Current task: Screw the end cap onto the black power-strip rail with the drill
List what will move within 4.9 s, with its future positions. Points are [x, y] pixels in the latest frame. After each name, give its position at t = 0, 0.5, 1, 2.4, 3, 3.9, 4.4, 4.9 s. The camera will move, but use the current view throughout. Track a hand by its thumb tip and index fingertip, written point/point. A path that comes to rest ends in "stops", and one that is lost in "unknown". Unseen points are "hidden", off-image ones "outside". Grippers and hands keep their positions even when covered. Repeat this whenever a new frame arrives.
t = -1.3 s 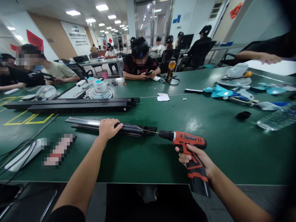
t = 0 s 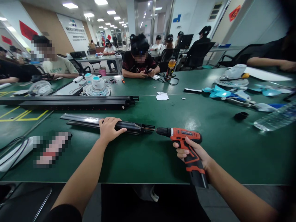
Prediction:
right hand: [184, 137]/[178, 145] [184, 139]/[177, 144] [182, 137]/[177, 142] [184, 138]/[175, 144] [178, 143]/[172, 144] [183, 140]/[177, 146] stops

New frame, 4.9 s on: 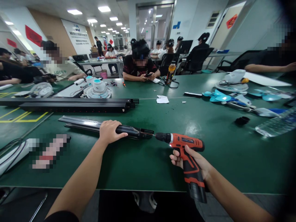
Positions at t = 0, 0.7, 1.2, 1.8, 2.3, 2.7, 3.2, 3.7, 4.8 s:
orange and black cordless drill: [187, 152] [188, 154] [189, 154] [191, 155] [191, 156] [190, 155] [190, 157] [191, 158] [189, 156]
right hand: [182, 146]/[177, 153] [184, 150]/[176, 155] [185, 150]/[175, 154] [189, 151]/[173, 155] [189, 150]/[175, 156] [185, 150]/[174, 153] [182, 150]/[173, 151] [185, 156]/[175, 159] [184, 148]/[175, 157]

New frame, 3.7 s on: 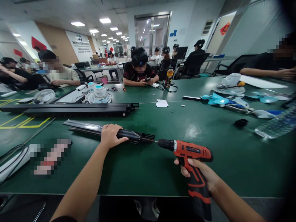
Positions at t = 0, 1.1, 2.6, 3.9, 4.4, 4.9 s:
right hand: [186, 160]/[177, 163] [185, 152]/[176, 160] [184, 153]/[176, 161] [187, 148]/[177, 158] [185, 151]/[176, 158] [188, 149]/[180, 154]

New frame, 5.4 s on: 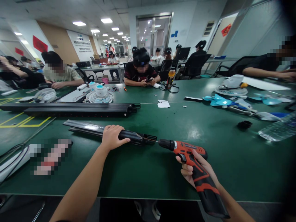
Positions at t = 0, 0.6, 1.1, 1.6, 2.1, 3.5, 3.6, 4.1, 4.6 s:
orange and black cordless drill: [192, 160] [193, 161] [193, 158] [190, 152] [191, 154] stops
left hand: [130, 138]/[124, 132] [126, 136]/[124, 131] [127, 136]/[123, 131] [127, 135]/[122, 130] [125, 130]/[122, 130] [127, 135]/[122, 130] stops
right hand: [191, 150]/[181, 156] [191, 152]/[180, 160] [190, 151]/[180, 158] [187, 145]/[178, 153] [185, 147]/[178, 153] [185, 146]/[177, 154] [185, 146]/[176, 155] [187, 146]/[174, 155] [187, 145]/[177, 155]

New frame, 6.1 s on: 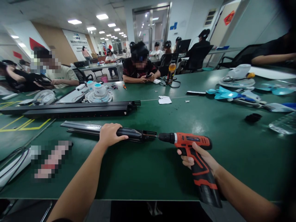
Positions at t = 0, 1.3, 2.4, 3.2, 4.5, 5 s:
right hand: [190, 143]/[181, 153] [195, 142]/[177, 147] [188, 143]/[176, 148] [185, 144]/[176, 148] [190, 143]/[178, 148] [189, 143]/[181, 149]

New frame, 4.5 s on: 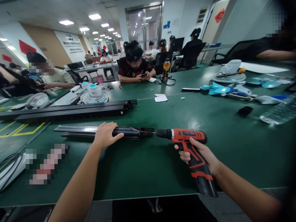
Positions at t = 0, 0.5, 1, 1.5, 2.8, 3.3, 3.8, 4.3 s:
right hand: [187, 138]/[175, 144] [185, 138]/[178, 145] [184, 139]/[178, 146] [185, 139]/[178, 146] [188, 137]/[178, 146] [189, 134]/[180, 142] [189, 135]/[182, 144] [190, 137]/[182, 145]

